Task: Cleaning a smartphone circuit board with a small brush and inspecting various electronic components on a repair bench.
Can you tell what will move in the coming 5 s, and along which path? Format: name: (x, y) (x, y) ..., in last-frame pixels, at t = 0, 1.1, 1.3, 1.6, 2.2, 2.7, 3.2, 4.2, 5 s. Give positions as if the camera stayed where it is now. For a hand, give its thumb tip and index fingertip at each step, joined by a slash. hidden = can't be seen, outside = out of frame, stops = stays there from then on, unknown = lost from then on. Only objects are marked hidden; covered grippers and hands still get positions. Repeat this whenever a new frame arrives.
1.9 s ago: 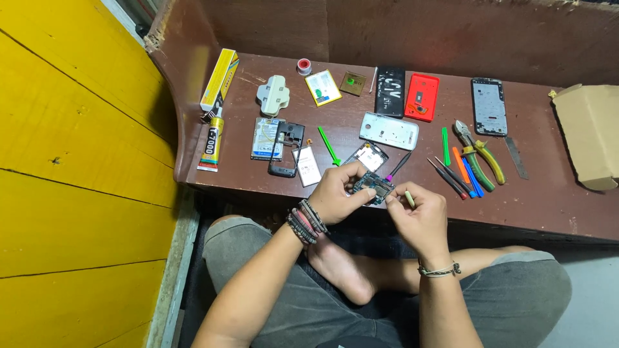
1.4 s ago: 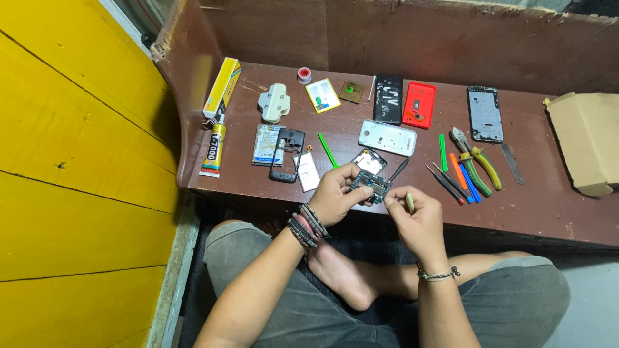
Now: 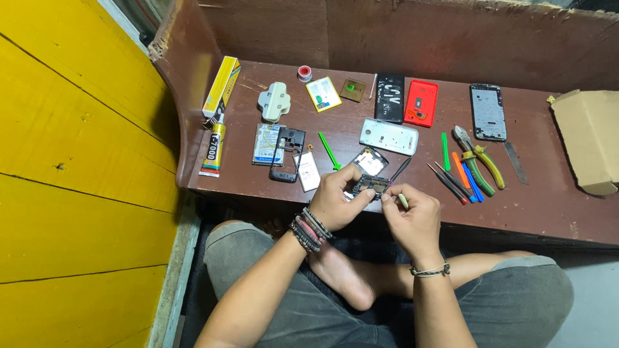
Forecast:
small blue circuit board: (371, 187) (371, 188) (371, 187) (367, 181) (368, 181) (369, 181) (361, 171) (361, 169) (367, 171)
pale green brush: (402, 201) (396, 201) (397, 201) (404, 199) (411, 197) (416, 196) (434, 203) (421, 211) (409, 207)
left hand: (369, 192)/(361, 191) (372, 191)/(362, 193) (372, 194)/(362, 193) (368, 185)/(361, 183) (369, 178)/(369, 187) (357, 169)/(370, 180) (345, 164)/(360, 170) (344, 164)/(355, 173) (350, 166)/(366, 171)
right hand: (388, 199)/(387, 204) (385, 198)/(385, 201) (387, 197)/(387, 201) (387, 197)/(383, 197) (391, 192)/(386, 191) (395, 190)/(388, 193) (444, 221)/(441, 199) (431, 215)/(421, 209) (424, 219)/(411, 205)

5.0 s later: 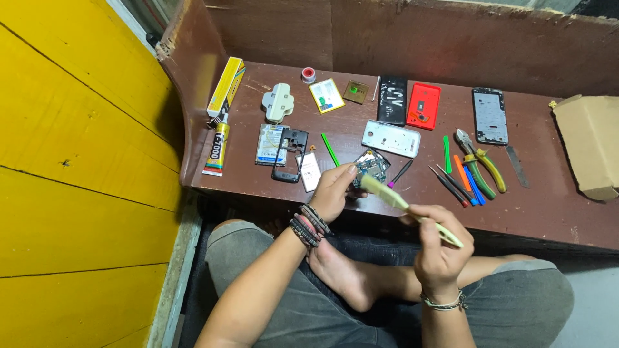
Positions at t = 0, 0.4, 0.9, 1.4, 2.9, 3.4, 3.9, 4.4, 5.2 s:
small blue circuit board: (369, 173) (369, 179) (366, 174) (339, 154) (346, 161) (351, 163) (346, 155) (354, 170) (394, 183)
pale green brush: (411, 210) (420, 199) (418, 194) (435, 194) (392, 208) (382, 201) (395, 207) (443, 202) (430, 181)
left hand: (352, 168)/(368, 173) (355, 172)/(372, 170) (350, 166)/(368, 167) (323, 151)/(335, 137) (331, 157)/(343, 150) (338, 162)/(346, 152) (334, 157)/(340, 145) (352, 179)/(355, 156) (391, 192)/(400, 168)
right hand: (425, 222)/(413, 207) (426, 212)/(421, 198) (424, 205)/(418, 193) (443, 200)/(436, 188) (395, 211)/(386, 205) (386, 214)/(379, 205) (399, 211)/(390, 205) (442, 212)/(443, 193) (410, 188)/(417, 181)

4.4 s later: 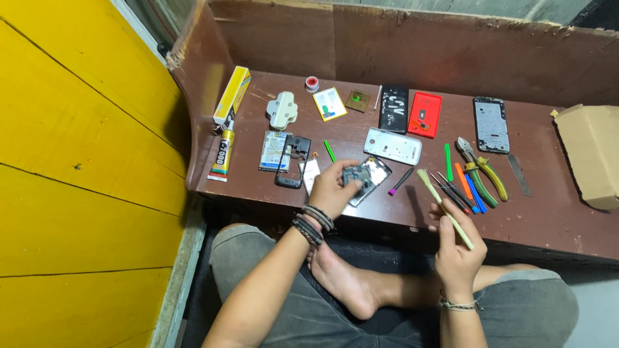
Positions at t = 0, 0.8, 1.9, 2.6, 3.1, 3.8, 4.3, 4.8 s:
small blue circuit board: (357, 177) (397, 189) (316, 175) stops
pale green brush: (445, 209) (432, 187) (423, 176) (420, 175) (403, 187) (427, 200) (426, 189) (410, 191)
open phone chassis with white patches: (368, 179) (368, 179) (368, 179) (370, 186) (379, 188) (383, 188) (383, 190) (377, 189)
black screwdriver with purple cap: (401, 181) (401, 181) (401, 181) (401, 181) (417, 178) (427, 175) stops
left hand: (355, 186)/(357, 163) (393, 199)/(402, 174) (320, 184)/(312, 161) (370, 202)/(361, 169) (371, 200)/(365, 163) (370, 202)/(369, 167) (368, 203)/(371, 172) (366, 203)/(370, 176)
right hand: (444, 218)/(445, 200) (412, 195)/(419, 188) (405, 184)/(406, 179) (407, 183)/(408, 171) (389, 198)/(390, 189) (423, 205)/(423, 192) (426, 187)/(421, 186) (408, 193)/(404, 189)

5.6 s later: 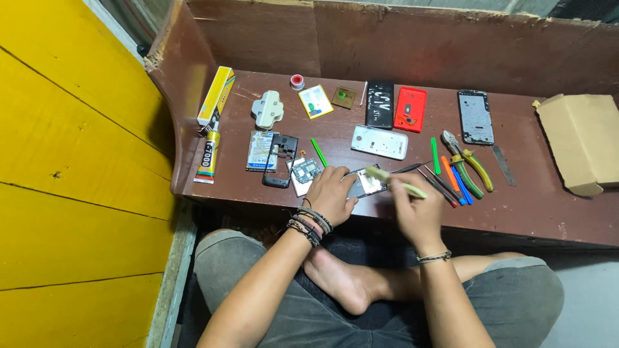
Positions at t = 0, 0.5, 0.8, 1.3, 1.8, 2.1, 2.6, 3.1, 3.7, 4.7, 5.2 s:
pale green brush: (396, 182) (394, 183) (395, 183) (404, 187) (403, 195) (407, 192) (395, 180) (398, 175) (381, 202) (360, 206) (359, 204)
left hand: (354, 199)/(354, 177) (355, 199)/(353, 177) (355, 199)/(353, 177) (355, 199)/(353, 177) (355, 199)/(353, 176) (354, 200)/(353, 176) (352, 200)/(353, 177) (352, 200)/(353, 177) (333, 197)/(333, 175) (335, 204)/(332, 178) (336, 203)/(329, 177)
right hand: (394, 182)/(388, 179) (394, 183)/(388, 185) (393, 180)/(387, 183) (404, 186)/(398, 187) (401, 194)/(397, 196) (408, 190)/(404, 191) (395, 178)/(393, 180) (397, 174)/(395, 174) (378, 203)/(374, 197) (361, 209)/(353, 203) (358, 209)/(352, 202)

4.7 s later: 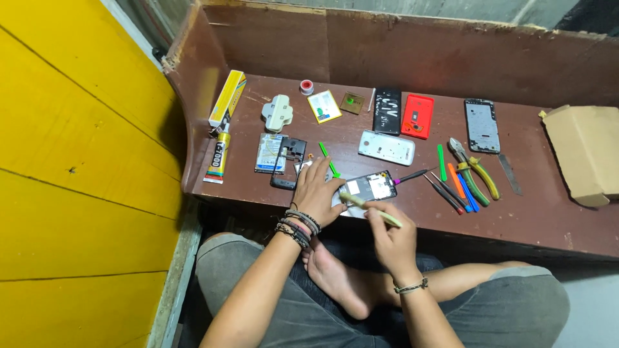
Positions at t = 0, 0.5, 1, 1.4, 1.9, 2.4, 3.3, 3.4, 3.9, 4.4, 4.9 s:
pale green brush: (370, 209) (369, 207) (372, 208) (372, 209) (379, 209) (379, 209) (382, 215) (386, 213) (390, 185) stops
left hand: (344, 206)/(341, 181) (345, 206)/(339, 180) (344, 206)/(339, 182) (343, 206)/(338, 182) (344, 207)/(338, 183) (343, 207)/(337, 184) (344, 207)/(335, 189) (344, 208)/(334, 191) (338, 206)/(334, 197) (338, 209)/(334, 194) (343, 205)/(333, 184)
right hand: (371, 212)/(363, 205) (368, 212)/(362, 204) (372, 210)/(366, 203) (373, 215)/(367, 206) (379, 215)/(374, 205) (381, 215)/(376, 203) (383, 221)/(378, 208) (387, 220)/(384, 207) (381, 202)/(379, 184) stops

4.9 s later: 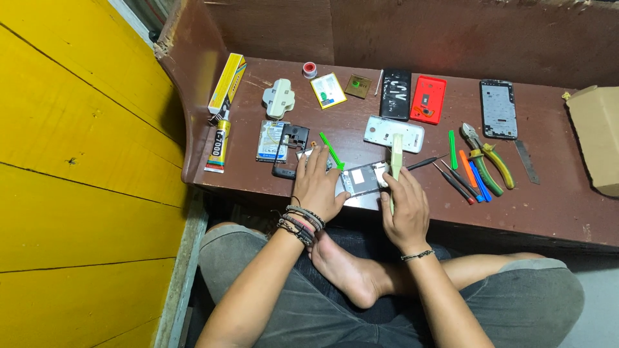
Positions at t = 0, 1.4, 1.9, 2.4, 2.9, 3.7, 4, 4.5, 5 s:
pale green brush: (396, 172) (388, 193) (376, 209) (391, 203) (393, 208) (377, 212) (396, 204) (431, 190) (425, 174)
left hand: (347, 194)/(337, 171) (353, 201)/(342, 173) (352, 201)/(342, 176) (355, 201)/(341, 176) (356, 201)/(341, 177) (355, 201)/(342, 178) (356, 202)/(342, 178) (355, 202)/(343, 177) (345, 191)/(344, 182)
right hand: (384, 193)/(385, 173) (382, 205)/(384, 183) (380, 215)/(368, 206) (392, 213)/(385, 196) (394, 219)/(387, 203) (381, 224)/(373, 206) (395, 219)/(389, 198) (418, 206)/(422, 188) (409, 190)/(413, 175)

